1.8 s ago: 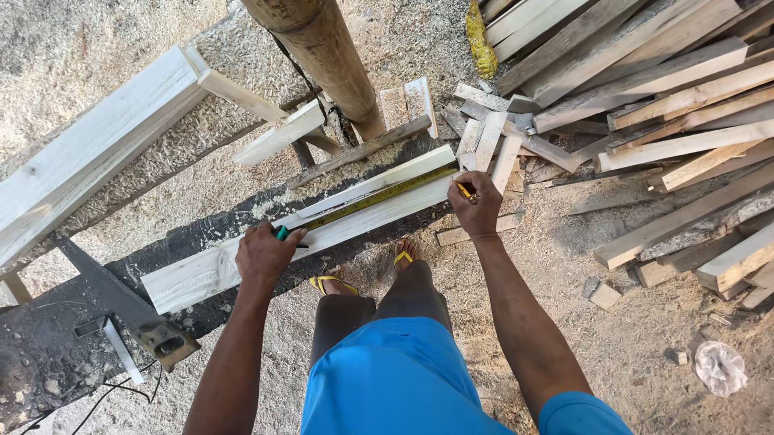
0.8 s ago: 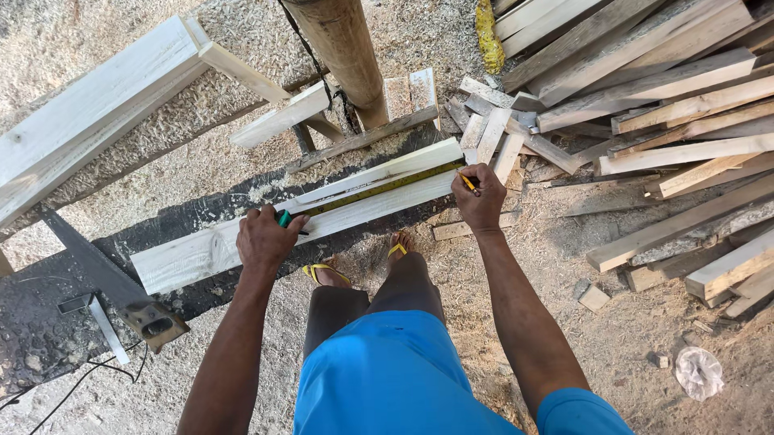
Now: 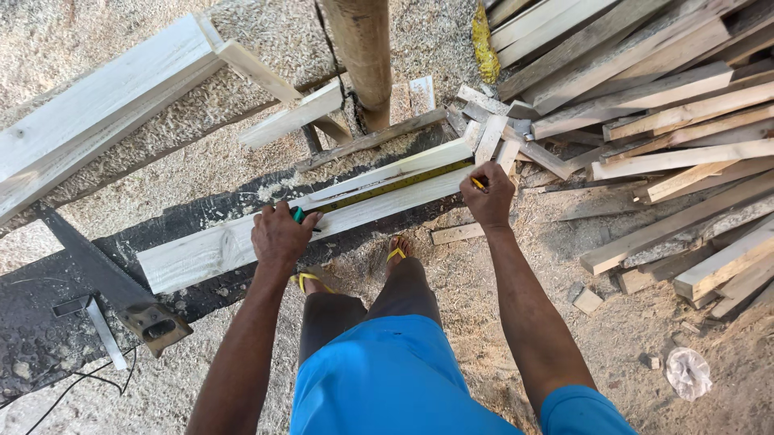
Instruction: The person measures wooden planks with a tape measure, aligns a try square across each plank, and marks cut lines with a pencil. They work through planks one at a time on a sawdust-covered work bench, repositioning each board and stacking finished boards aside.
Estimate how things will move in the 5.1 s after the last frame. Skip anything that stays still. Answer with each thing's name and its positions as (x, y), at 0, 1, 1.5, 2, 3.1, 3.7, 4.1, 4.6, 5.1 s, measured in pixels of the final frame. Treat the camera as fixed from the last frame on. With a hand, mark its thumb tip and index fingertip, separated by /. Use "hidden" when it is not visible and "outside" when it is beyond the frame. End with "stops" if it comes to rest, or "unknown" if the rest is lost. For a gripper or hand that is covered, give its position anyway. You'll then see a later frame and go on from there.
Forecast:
green tape measure: (296, 215) (140, 263) (140, 263) (138, 266) (97, 298) (54, 349) (63, 351) stops
yellow pencil: (476, 182) (150, 284) (124, 288) (118, 291) (147, 291) (175, 286) (218, 262) (318, 254) (469, 212)
metal try square: (99, 323) (99, 323) (99, 323) (99, 323) (99, 323) (99, 323) (99, 323) (77, 302) (387, 205)
left hand: (322, 216)/(289, 217) (163, 263)/(141, 254) (160, 264)/(138, 254) (160, 263)/(138, 253) (114, 285)/(114, 297) (83, 316)/(54, 309) (92, 294)/(93, 277) (53, 292)/(46, 271) (367, 190)/(358, 169)
right hand: (462, 161)/(471, 165) (132, 277)/(134, 269) (101, 278)/(108, 272) (95, 281)/(100, 275) (119, 278)/(132, 284) (151, 277)/(154, 267) (208, 265)/(214, 257) (320, 238)/(322, 246) (469, 208)/(466, 205)

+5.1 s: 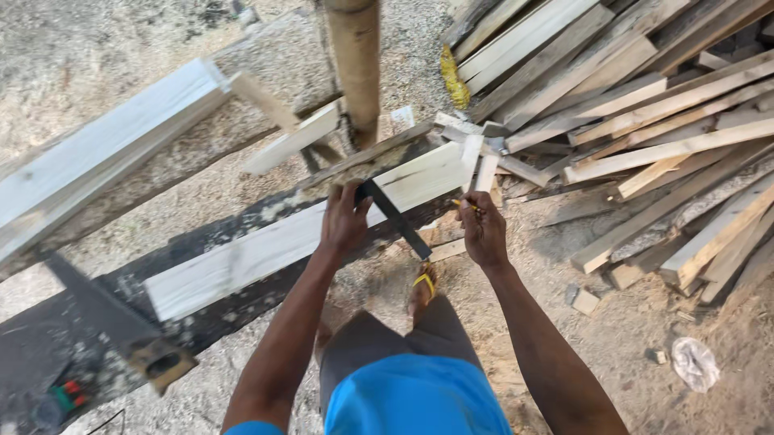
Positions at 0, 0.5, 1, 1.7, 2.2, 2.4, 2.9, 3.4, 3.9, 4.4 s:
yellow pencil: (466, 205) (486, 185) (475, 179) (472, 181) (459, 160) (461, 161) (481, 202) (459, 174) (271, 250) (196, 233)
metal try square: (388, 210) (473, 159) (477, 147) (482, 136) (479, 135) (477, 137) (475, 138) (371, 156) (159, 303) (69, 326)
left hand: (369, 198)/(359, 181) (433, 150)/(425, 135) (448, 160)/(427, 132) (452, 158)/(430, 130) (451, 158)/(433, 128) (451, 158)/(432, 129) (451, 158)/(431, 131) (333, 167)/(330, 156) (234, 262)/(245, 244) (216, 260)/(182, 243)
right hand: (465, 201)/(462, 200) (476, 178)/(473, 178) (464, 174)/(462, 163) (461, 176)/(459, 164) (449, 156)/(447, 140) (450, 157)/(448, 142) (471, 202)/(470, 189) (454, 166)/(448, 166) (253, 263)/(254, 259) (171, 245)/(176, 231)

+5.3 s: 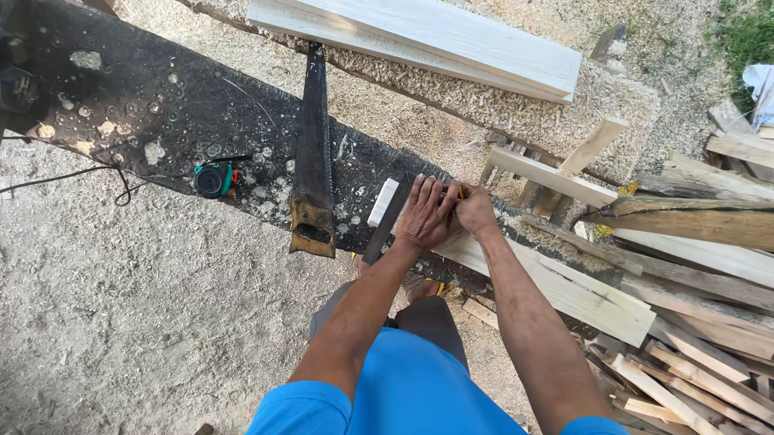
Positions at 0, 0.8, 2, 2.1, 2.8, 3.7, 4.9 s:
yellow pencil: (461, 191) (461, 191) (383, 201) (380, 205) (396, 173) (519, 259) (555, 227)
metal try square: (393, 211) (392, 212) (380, 234) (379, 234) (384, 218) (395, 190) (424, 274)
left hand: (458, 202)/(464, 164) (467, 206)/(464, 168) (463, 208)/(458, 173) (462, 209)/(455, 172) (461, 211)/(455, 191) (456, 198)/(445, 185) (466, 269)/(477, 220)
right hand: (441, 188)/(429, 182) (439, 190)/(429, 183) (372, 210)/(374, 203) (369, 218)/(372, 211) (381, 180)/(388, 179) (517, 249)/(519, 248) (542, 218)/(529, 230)

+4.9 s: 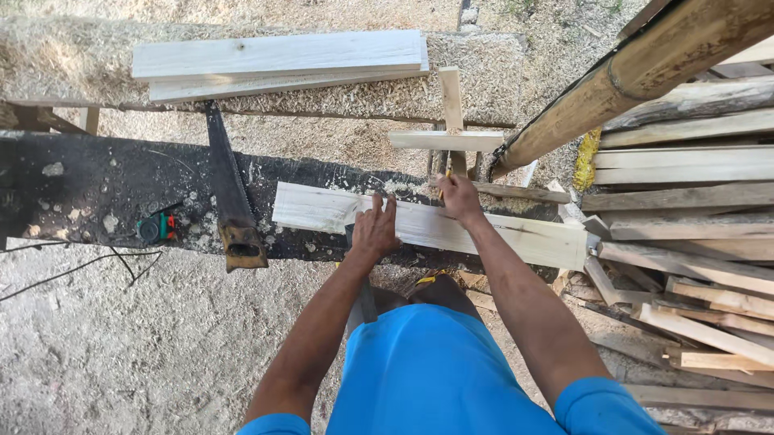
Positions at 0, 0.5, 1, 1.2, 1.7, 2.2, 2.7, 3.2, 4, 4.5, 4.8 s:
green tape measure: (156, 228) (156, 228) (156, 228) (156, 228) (156, 228) (156, 228) (156, 228) (156, 228) (156, 228) (164, 221) (230, 214)
yellow pencil: (446, 178) (447, 231) (499, 199) (490, 199) (421, 189) (403, 173) (386, 166) (355, 205) hidden hidden (259, 199)
metal try square: (356, 260) (430, 220) (498, 186) (495, 183) (429, 168) (412, 156) (388, 149) (348, 190) (298, 210) (246, 202) (257, 215)
pale wooden plank with a dark crack: (429, 226) (429, 226) (428, 228) (372, 203) (284, 80) (284, 71) (308, 47) stops
left hand: (395, 244)/(389, 197) (451, 192)/(423, 165) (403, 252)/(413, 199) (357, 226)/(364, 173) (264, 111)/(260, 57) (268, 95)/(272, 48) (307, 141)/(303, 106) (270, 194)/(245, 186) (228, 231)/(197, 221) (178, 210)/(149, 199) (235, 211)/(237, 202)
right hand: (428, 173)/(427, 189) (436, 247)/(436, 247) (486, 197)/(490, 199) (478, 190)/(479, 194) (410, 183)/(413, 186) (395, 167)/(402, 166) (373, 162)/(379, 166) (330, 215)/(345, 197) (280, 233)/(294, 216) (214, 217)/(242, 205) (238, 198)/(252, 199)

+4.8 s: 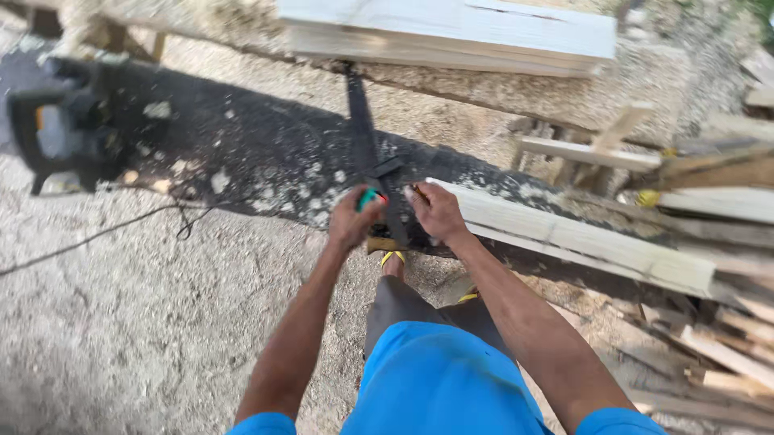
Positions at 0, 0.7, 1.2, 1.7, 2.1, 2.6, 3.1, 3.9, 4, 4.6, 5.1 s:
green tape measure: (368, 199) (528, 238) (529, 230) (522, 227) (509, 224) (516, 230) (516, 229) (512, 226) (515, 226) (436, 193) (407, 189)
yellow pencil: (420, 193) (700, 297) (726, 295) (735, 305) (730, 315) (732, 315) (730, 314) (724, 319) (705, 306) (489, 235) (446, 217)
left hand: (381, 199)/(372, 186) (565, 257)/(528, 237) (564, 246)/(535, 230) (560, 248)/(529, 237) (550, 244)/(518, 233) (559, 247)/(531, 231) (558, 247)/(530, 231) (548, 244)/(521, 227) (549, 243)/(520, 222) (455, 206)/(434, 184) (424, 197)/(401, 176)
right hand: (400, 189)/(406, 190) (678, 285)/(679, 282) (719, 278)/(718, 277) (763, 295)/(734, 289) (726, 295)/(735, 299) (726, 293)/(740, 301) (723, 294)/(737, 300) (721, 298)/(731, 303) (700, 286)/(709, 291) (477, 222)/(487, 222) (431, 194)/(442, 195)

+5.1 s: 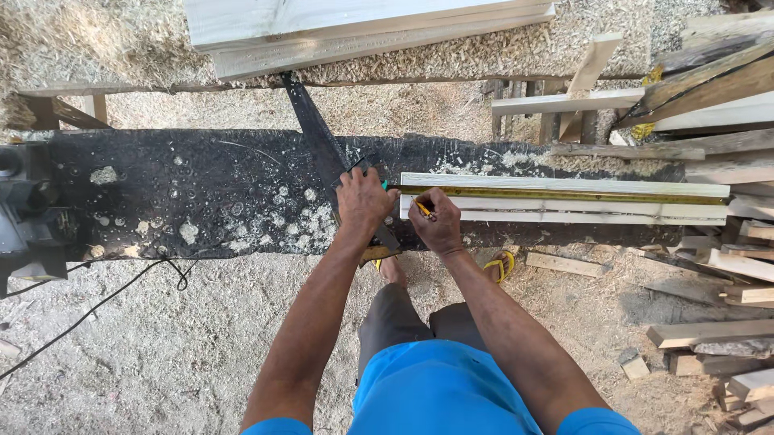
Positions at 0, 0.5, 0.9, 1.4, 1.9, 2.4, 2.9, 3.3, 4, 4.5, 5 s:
green tape measure: (382, 186) (383, 188) (383, 188) (384, 187) (378, 194) (301, 209) (280, 227) stops
yellow pencil: (424, 210) (422, 209) (423, 210) (423, 210) (433, 219) hidden hidden hidden (758, 273) (755, 237) (756, 234)
metal try square: (360, 166) (360, 166) (360, 166) (360, 166) (360, 166) (360, 166) (346, 208) (474, 194) (709, 210) (702, 215) (711, 216)
left hand: (401, 191)/(372, 175) (401, 191)/(373, 170) (401, 191)/(373, 172) (401, 189)/(374, 170) (401, 189)/(376, 183) (318, 201)/(298, 194) (336, 181)/(304, 148) (474, 165)/(470, 139) (731, 184)/(734, 162) (728, 187)/(716, 169) (739, 189)/(724, 171)
right hand: (403, 189)/(414, 188) (402, 187)/(412, 185) (400, 186)/(411, 185) (399, 186)/(411, 185) (420, 200)/(415, 204) (359, 229)/(370, 201) (383, 224)/(389, 210) (474, 241)/(466, 246) outside/(750, 263) (748, 222)/(756, 220) (746, 216)/(758, 212)

